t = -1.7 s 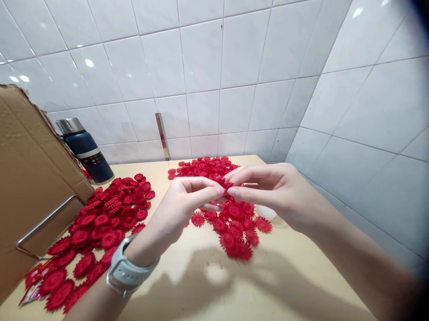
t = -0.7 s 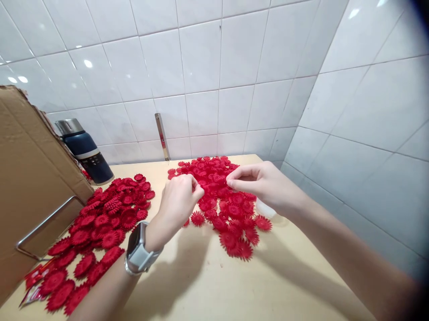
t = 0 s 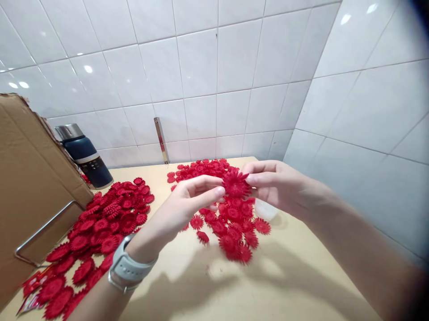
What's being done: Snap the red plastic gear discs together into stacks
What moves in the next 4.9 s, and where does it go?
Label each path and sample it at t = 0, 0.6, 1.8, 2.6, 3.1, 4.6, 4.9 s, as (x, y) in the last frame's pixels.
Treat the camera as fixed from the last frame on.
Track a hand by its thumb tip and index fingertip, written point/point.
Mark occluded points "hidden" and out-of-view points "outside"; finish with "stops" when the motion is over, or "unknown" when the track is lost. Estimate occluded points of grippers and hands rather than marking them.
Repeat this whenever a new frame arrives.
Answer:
red spiky gear disc: (235, 185) (234, 183) (219, 184) (223, 179) (215, 180) (222, 180) (225, 177)
left hand: (225, 189)/(230, 186) (228, 198)/(226, 190) (214, 175)/(220, 172) (218, 177)/(212, 169) (222, 183)/(220, 175) (225, 186)/(225, 196) (229, 191)/(231, 195)
right hand: (241, 180)/(245, 183) (242, 176)/(243, 177) (232, 195)/(231, 195) (235, 182)/(238, 178) (231, 189)/(239, 180) (231, 184)/(238, 184) (230, 186)/(237, 183)

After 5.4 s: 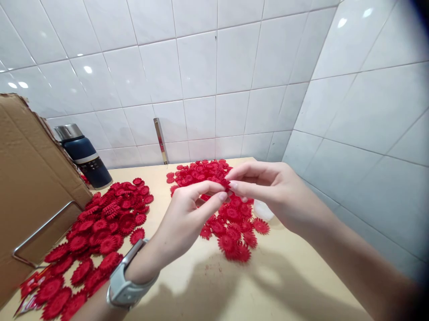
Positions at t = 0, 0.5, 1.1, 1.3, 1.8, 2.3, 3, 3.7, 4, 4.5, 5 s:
red spiky gear disc: (225, 185) (228, 187) (226, 188) (226, 189) (225, 188) (228, 193) (231, 201) (233, 200) (232, 203) (233, 203) (220, 190)
left hand: (229, 194)/(232, 203) (229, 195)/(239, 200) (226, 190)/(237, 205) (225, 192)/(239, 201) (222, 193)/(239, 200) (227, 200)/(239, 214) (225, 206)/(224, 228) (232, 201)/(214, 226) (233, 212)/(226, 235) (232, 212)/(224, 233) (214, 195)/(204, 208)
right hand: (228, 184)/(226, 187) (229, 182)/(230, 192) (226, 198)/(230, 196) (228, 196)/(232, 196) (228, 191)/(232, 196) (234, 196)/(232, 199) (248, 214)/(239, 224) (237, 206)/(239, 207) (232, 210)/(243, 213) (231, 204)/(238, 212) (227, 189)/(232, 201)

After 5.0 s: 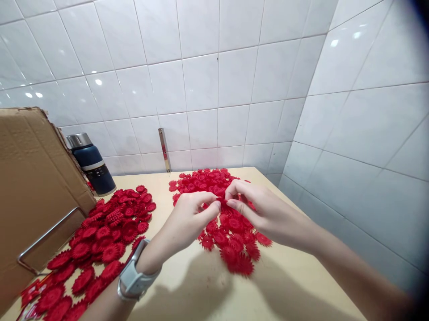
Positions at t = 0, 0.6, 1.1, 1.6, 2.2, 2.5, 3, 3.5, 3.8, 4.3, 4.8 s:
left hand: (217, 204)/(208, 217) (205, 212)/(196, 217) (216, 221)/(204, 227) (220, 203)/(219, 219) (223, 200)/(225, 205) (220, 196)/(222, 201) (232, 204)/(229, 214) (224, 195)/(233, 211) (219, 190)/(238, 211) (226, 192)/(235, 221) (222, 200)/(232, 207)
right hand: (230, 199)/(235, 211) (235, 198)/(230, 205) (243, 182)/(241, 186) (229, 194)/(231, 207) (235, 194)/(244, 199) (233, 196)/(235, 199) (232, 199)/(242, 211) (239, 211)/(234, 198) (238, 208)/(239, 215) (238, 210)/(238, 218) (236, 209)/(238, 215)

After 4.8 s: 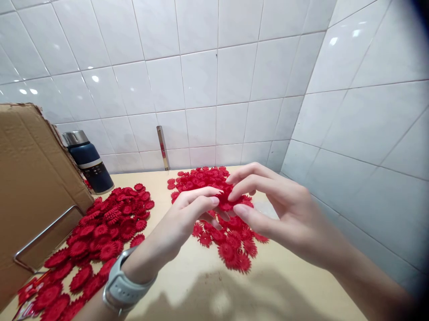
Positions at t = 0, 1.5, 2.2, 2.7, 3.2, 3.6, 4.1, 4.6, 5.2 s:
red spiky gear disc: (226, 198) (228, 196) (227, 196) (224, 199) (230, 198) (235, 205) (223, 198) (219, 199) (220, 203)
left hand: (219, 198)/(229, 204) (222, 209)/(234, 191) (229, 202)/(231, 202) (221, 197)/(225, 199) (222, 197)/(226, 201) (231, 214)/(238, 206) (221, 197)/(222, 207) (217, 196)/(216, 206) (201, 211)/(211, 215)
right hand: (233, 206)/(235, 212) (237, 195)/(233, 192) (237, 197)/(236, 203) (227, 205)/(244, 223) (223, 202)/(245, 235) (223, 210)/(243, 247) (219, 235)/(239, 237) (221, 203)/(242, 215) (222, 209)/(233, 217)

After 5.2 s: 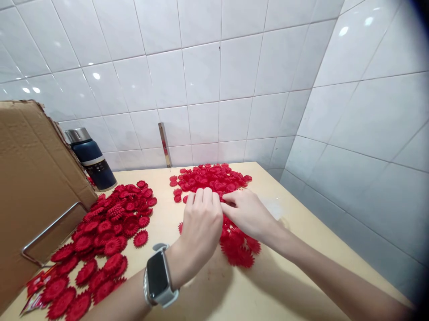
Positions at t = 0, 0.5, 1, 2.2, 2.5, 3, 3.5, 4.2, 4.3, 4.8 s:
stack of red gear discs: hidden hidden hidden (147, 209) (175, 198) (247, 189) (247, 188) (236, 195) stops
left hand: (204, 208)/(214, 212) (207, 203)/(215, 207) (194, 176)/(192, 168) (155, 211)/(155, 202) (177, 204)/(175, 204) (245, 200)/(254, 203) (234, 204)/(243, 191) (234, 198)/(242, 186) (234, 197)/(240, 189) (235, 195)/(242, 195)
right hand: (226, 205)/(237, 214) (229, 200)/(229, 212) (229, 195)/(231, 195) (252, 231)/(270, 250) (240, 213)/(245, 230) (246, 162)/(237, 175) (244, 159)/(237, 178) (235, 163)/(223, 175) (237, 162)/(223, 174) (233, 166)/(218, 176)

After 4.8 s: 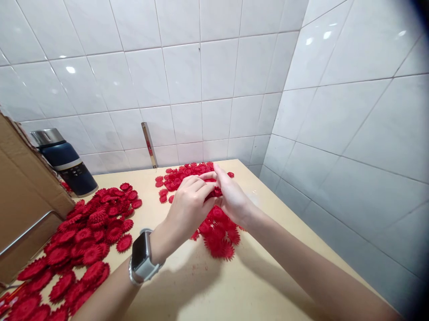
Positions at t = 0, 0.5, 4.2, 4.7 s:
stack of red gear discs: (215, 191) (218, 195) (235, 188) (233, 190)
right hand: (212, 165)/(198, 175) (214, 165)/(204, 181) (236, 157)/(230, 173) (233, 158)/(226, 173)

